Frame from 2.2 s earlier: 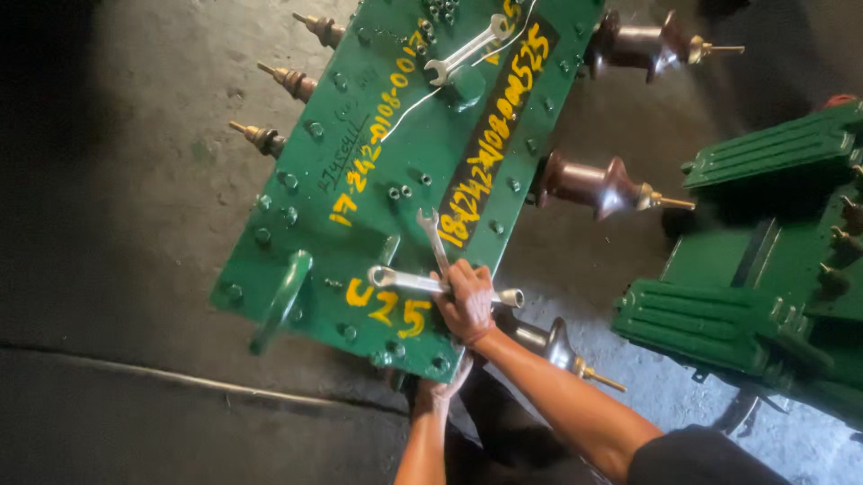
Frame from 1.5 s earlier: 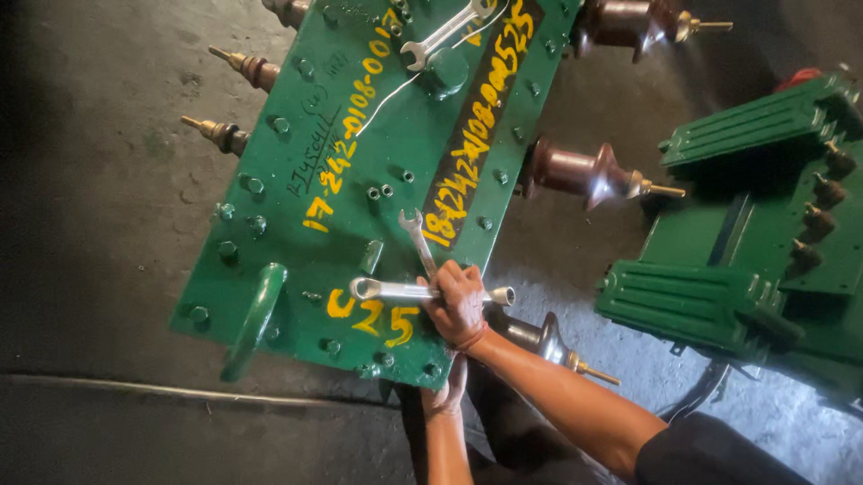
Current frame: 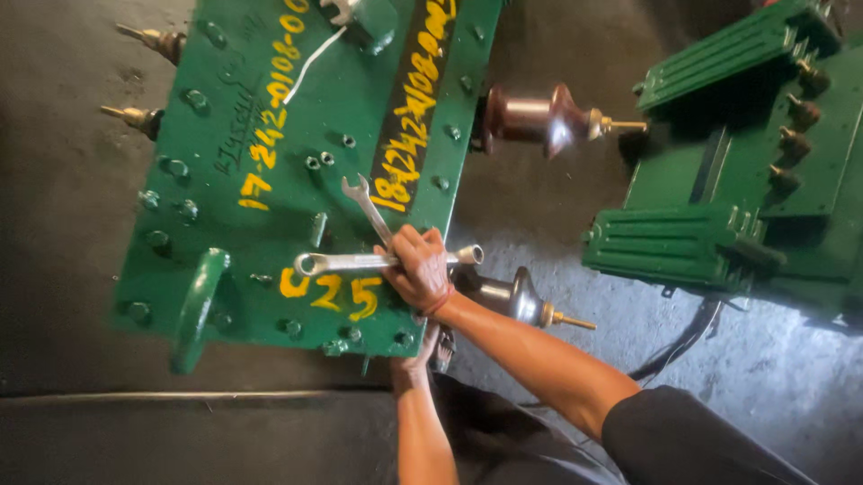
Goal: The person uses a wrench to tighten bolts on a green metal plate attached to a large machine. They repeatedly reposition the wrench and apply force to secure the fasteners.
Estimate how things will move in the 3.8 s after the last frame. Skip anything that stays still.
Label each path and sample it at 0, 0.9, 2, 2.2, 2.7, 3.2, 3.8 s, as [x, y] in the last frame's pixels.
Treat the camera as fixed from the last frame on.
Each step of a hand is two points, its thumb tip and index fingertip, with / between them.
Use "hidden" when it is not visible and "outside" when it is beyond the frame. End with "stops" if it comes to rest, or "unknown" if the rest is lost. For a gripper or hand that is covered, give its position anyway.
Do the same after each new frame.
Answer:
left hand: [390, 309]/[407, 285] [410, 313]/[409, 300] [403, 316]/[408, 292] [405, 322]/[410, 300] [409, 319]/[412, 294] [410, 316]/[413, 293] [416, 312]/[414, 299]

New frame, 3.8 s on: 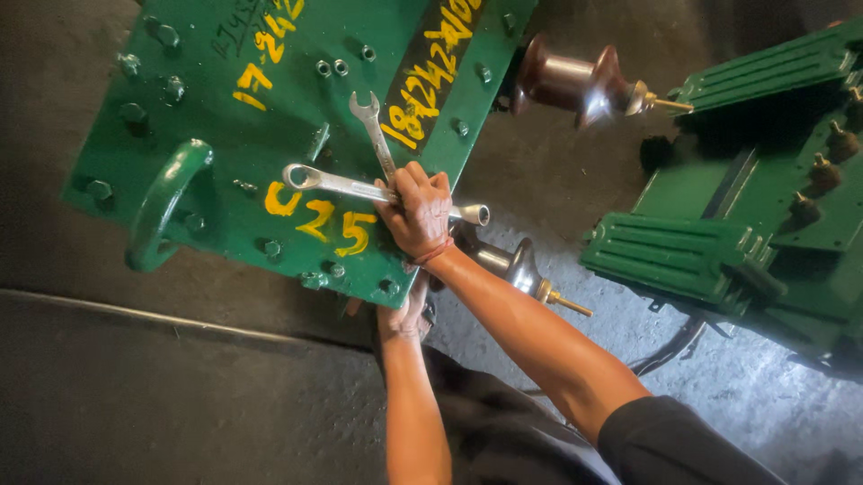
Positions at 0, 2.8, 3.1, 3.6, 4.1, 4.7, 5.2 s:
long double-ring wrench: [386, 195] [685, 196] [643, 165] [662, 141] [626, 132] [557, 75] [530, 4]
short open-end wrench: [380, 144] [671, 179] [631, 149] [534, 132] [517, 153] [536, 155] [515, 154]
right hand: [373, 191]/[394, 195] [678, 214]/[700, 216] [652, 184]/[651, 180] [660, 143]/[667, 157] [623, 129]/[639, 131] [532, 107]/[562, 80] [512, 44]/[539, 4]

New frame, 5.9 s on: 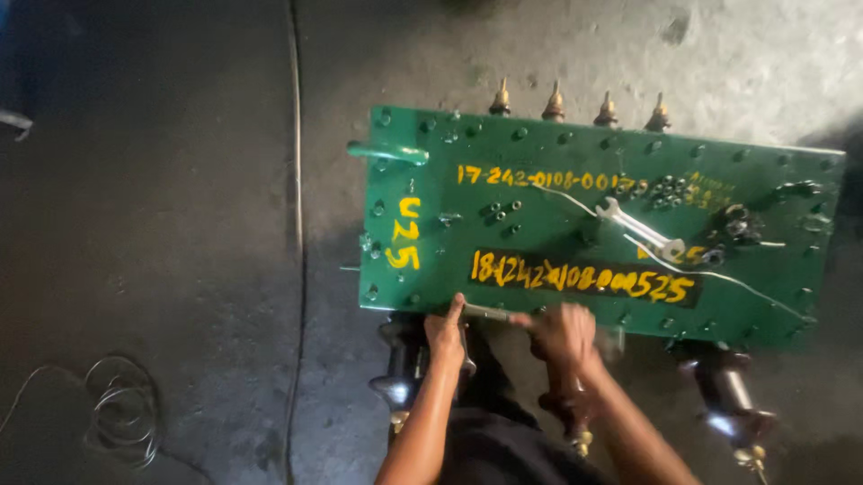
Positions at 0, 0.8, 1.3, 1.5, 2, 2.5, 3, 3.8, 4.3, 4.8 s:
long double-ring wrench: [539, 322] [532, 335] [532, 326] [516, 261] [532, 286] [429, 268] [441, 258] stops
short open-end wrench: [465, 356] [471, 350] [467, 350] [463, 350] [463, 350] [489, 328] [495, 322] [493, 323] [499, 327] [490, 317]
left hand: [460, 296]/[456, 294] [461, 303]/[460, 303] [465, 302]/[460, 298] [458, 303]/[461, 312] [467, 303]/[462, 301] [466, 299]/[468, 300] [464, 273]/[471, 270] [466, 275]/[467, 274] [476, 284]/[472, 287] [472, 282]/[471, 282]
right hand: [510, 313]/[545, 311] [512, 327]/[538, 334] [508, 316]/[532, 317] [507, 279]/[526, 268] [511, 300]/[545, 299] [410, 268]/[439, 276] [422, 255]/[448, 266] [425, 251]/[451, 260] stops

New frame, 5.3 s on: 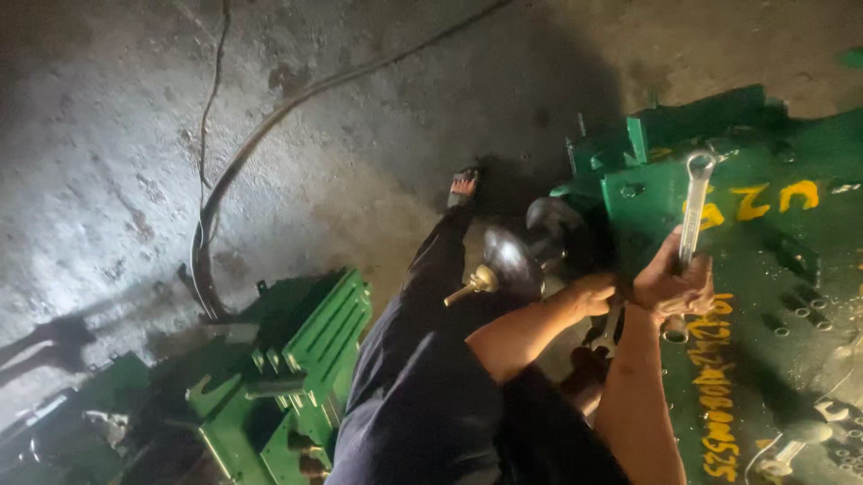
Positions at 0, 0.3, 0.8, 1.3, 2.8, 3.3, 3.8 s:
long double-ring wrench: [688, 251] [670, 245] [702, 262] [692, 268] [562, 416] [536, 413] [537, 391]
short open-end wrench: [611, 323] hidden hidden hidden [535, 308] [548, 295] [561, 282]
left hand: [648, 302]/[657, 296] [640, 303]/[650, 289] [647, 270]/[654, 264] [634, 280]/[644, 270] [582, 301]/[569, 303] [585, 299]/[574, 298] [612, 275]/[613, 287]
right hand: [684, 216]/[677, 257] [668, 228]/[671, 258] [698, 225]/[712, 259] [694, 234]/[702, 263] [564, 403]/[553, 409] [536, 401]/[522, 403] [541, 385]/[514, 388]

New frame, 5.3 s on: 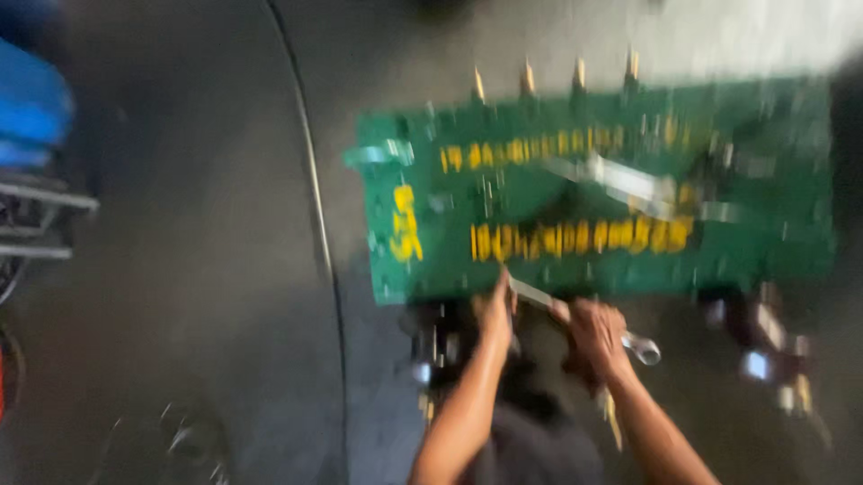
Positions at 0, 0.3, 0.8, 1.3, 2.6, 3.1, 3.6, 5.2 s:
long double-ring wrench: [577, 315] [587, 299] [578, 312] [567, 241] [597, 267] [585, 232] [585, 223] [477, 251]
short open-end wrench: [512, 337] [514, 302] [513, 328] [513, 297] hidden hidden hidden [563, 318]
left hand: [504, 269]/[499, 271] [509, 263]/[495, 268] [504, 267]/[499, 273] [498, 259]/[509, 276] [517, 244]/[500, 240] [518, 248]/[509, 245] [519, 252]/[519, 252] [513, 280]/[527, 268]
right hand: [551, 298]/[576, 309] [555, 284]/[587, 293] [548, 302]/[580, 324] [560, 239]/[585, 236] [568, 247]/[587, 245] [559, 234]/[592, 233] [566, 232]/[601, 233] [452, 244]/[478, 248]

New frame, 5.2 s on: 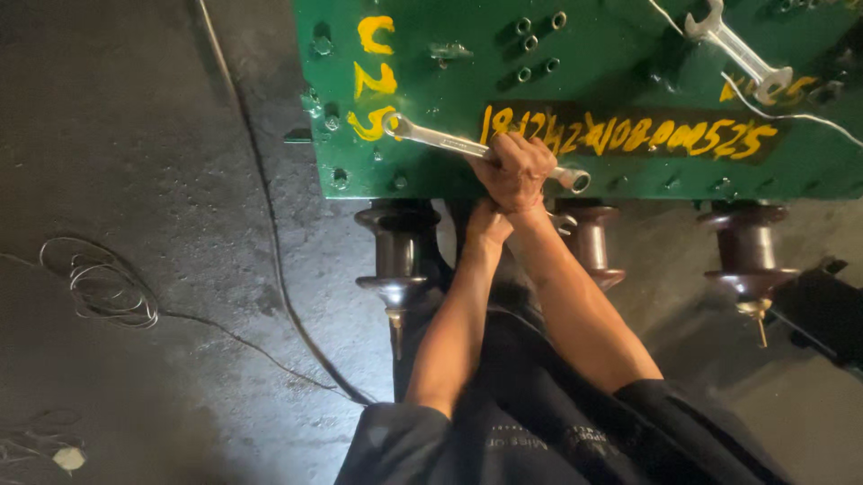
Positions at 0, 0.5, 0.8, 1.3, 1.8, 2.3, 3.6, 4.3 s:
long double-ring wrench: [485, 152] [488, 153] [487, 152] [488, 157] [488, 154] [482, 152] [489, 147] [694, 205]
short open-end wrench: [556, 222] [554, 225] [540, 204] [524, 227] [522, 225] [525, 228] [534, 204] [554, 83]
left hand: [505, 166]/[524, 149] [523, 171]/[538, 152] [522, 162]/[524, 137] [480, 169]/[501, 155] [479, 166]/[499, 153] [475, 186]/[498, 170] [502, 157]/[513, 154] [558, 84]/[557, 48]
right hand: [446, 133]/[490, 149] [449, 116]/[488, 141] [450, 128]/[481, 136] [442, 120]/[491, 145] [447, 118]/[489, 139] [448, 127]/[489, 145] [449, 129]/[488, 137] [715, 193]/[686, 219]

